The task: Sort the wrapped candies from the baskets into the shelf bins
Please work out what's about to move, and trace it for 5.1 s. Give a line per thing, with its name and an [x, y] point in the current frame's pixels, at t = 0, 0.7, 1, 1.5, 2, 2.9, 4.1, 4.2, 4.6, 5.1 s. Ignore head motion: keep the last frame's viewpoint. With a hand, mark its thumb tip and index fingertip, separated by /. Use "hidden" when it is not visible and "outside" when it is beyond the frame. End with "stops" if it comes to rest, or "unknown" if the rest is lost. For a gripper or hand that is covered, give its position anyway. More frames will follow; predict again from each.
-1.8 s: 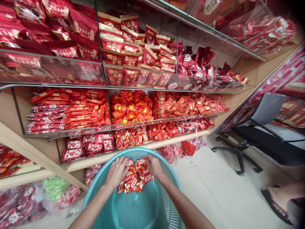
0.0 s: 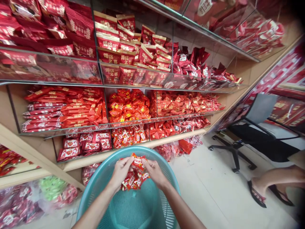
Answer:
small red and white wrapped candy: [138, 161] [145, 164] [142, 172] [145, 173] [139, 173] hidden hidden hidden hidden hidden
small red and white wrapped candy: hidden hidden hidden hidden hidden hidden [141, 153] [141, 156] [137, 170] [137, 172]
left hand: [134, 158]/[137, 161] [145, 166]/[144, 163] [142, 172]/[141, 171] [139, 196]/[139, 194] [138, 198]/[138, 195] [136, 182]/[134, 186] [138, 154]/[139, 156] [137, 155]/[138, 156] [138, 169]/[138, 170] [139, 174]/[139, 171]
right hand: [144, 160]/[138, 168] [149, 163]/[147, 163] [146, 165]/[147, 170] [147, 165]/[151, 172] [142, 168]/[143, 173] [115, 138]/[117, 140] [146, 148]/[144, 150] [145, 149]/[144, 153] [136, 176]/[138, 176] [140, 166]/[142, 171]

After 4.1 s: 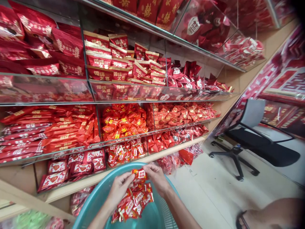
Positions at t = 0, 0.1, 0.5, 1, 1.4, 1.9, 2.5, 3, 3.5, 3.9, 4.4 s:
small red and white wrapped candy: [140, 174] [140, 177] [135, 196] [136, 197] [140, 179] [132, 177] [121, 158] [119, 156] hidden hidden hidden
small red and white wrapped candy: hidden hidden hidden hidden hidden hidden hidden hidden [131, 177] [134, 189] [130, 204]
left hand: [136, 175]/[137, 177] [135, 177]/[137, 177] [137, 195]/[137, 195] [138, 201]/[139, 195] [126, 185]/[129, 178] [122, 188]/[126, 181] [121, 188]/[123, 183] [120, 183]/[122, 183] [127, 178]/[129, 176] [133, 187]/[133, 187] [129, 199]/[125, 205]
right hand: [145, 167]/[143, 170] [145, 169]/[143, 173] [135, 205]/[138, 204] [139, 190]/[141, 196] [144, 173]/[145, 182] [136, 174]/[139, 181] [121, 156]/[123, 160] [121, 152]/[123, 157] [137, 174]/[137, 179] [136, 191]/[136, 195] [138, 201]/[138, 203]

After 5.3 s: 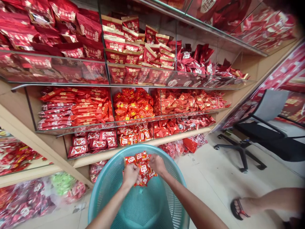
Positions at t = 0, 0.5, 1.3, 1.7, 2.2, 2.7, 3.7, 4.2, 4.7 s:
small red and white wrapped candy: hidden hidden [129, 161] [136, 159] [137, 172] [126, 155] hidden hidden hidden
small red and white wrapped candy: hidden hidden hidden hidden hidden hidden [153, 154] [138, 163] [142, 161]
left hand: [141, 167]/[139, 170] [137, 167]/[138, 171] [129, 161]/[126, 170] [137, 156]/[136, 159] [135, 165]/[136, 168] [124, 154]/[123, 156] [138, 151]/[135, 150] [121, 161]/[119, 162] [126, 142]/[129, 141]
right hand: [151, 163]/[150, 161] [139, 145]/[138, 143] [129, 142]/[130, 137] [139, 165]/[138, 157] [142, 163]/[144, 167] [141, 157]/[140, 153] [156, 156]/[153, 152] [140, 166]/[137, 162] [145, 165]/[142, 161]

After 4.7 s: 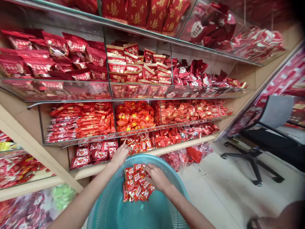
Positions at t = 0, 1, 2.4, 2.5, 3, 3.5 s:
small red and white wrapped candy: [143, 172] [153, 171] [150, 199] [150, 202] [155, 177] [156, 173]
left hand: [128, 152]/[131, 151] [152, 168]/[149, 173] [150, 193]/[151, 195] [149, 190]/[149, 191] [147, 194]/[147, 194] [150, 197]/[150, 197]
right hand: [146, 177]/[144, 173] [158, 173]/[154, 176] [156, 194]/[157, 208] [155, 190]/[156, 203] [162, 171]/[160, 178] [159, 168]/[155, 174]

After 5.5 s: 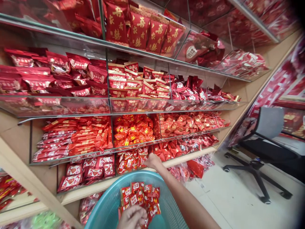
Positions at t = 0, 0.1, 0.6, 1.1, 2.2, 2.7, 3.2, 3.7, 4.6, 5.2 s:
small red and white wrapped candy: hidden hidden [140, 209] [147, 228] [159, 216] [156, 215] [155, 190] [157, 189] [152, 185] [149, 183]
left hand: [143, 202]/[144, 208] [139, 192]/[141, 198] [140, 201]/[142, 200] [144, 215]/[148, 215] [138, 201]/[142, 187] [131, 205]/[136, 192] [135, 192]/[138, 184] [138, 190]/[142, 179] [131, 176]/[132, 175] [132, 162]/[133, 159]
right hand: [146, 163]/[148, 162] [145, 167]/[147, 164] [144, 208]/[146, 197] [154, 214]/outside [165, 208]/[170, 221] [163, 206]/[169, 218] [162, 186]/[163, 195] [163, 185]/[163, 195] unknown

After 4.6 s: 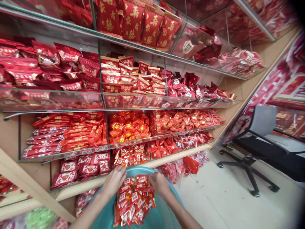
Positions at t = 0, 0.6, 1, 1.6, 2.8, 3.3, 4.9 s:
small red and white wrapped candy: [147, 182] [144, 180] [143, 180] [144, 175] [139, 183] [143, 190] [141, 191]
left hand: [126, 173]/[127, 172] [128, 159]/[129, 157] [133, 163]/[135, 162] [133, 184]/[137, 180] [133, 183]/[136, 181] [141, 189]/[143, 189] unknown

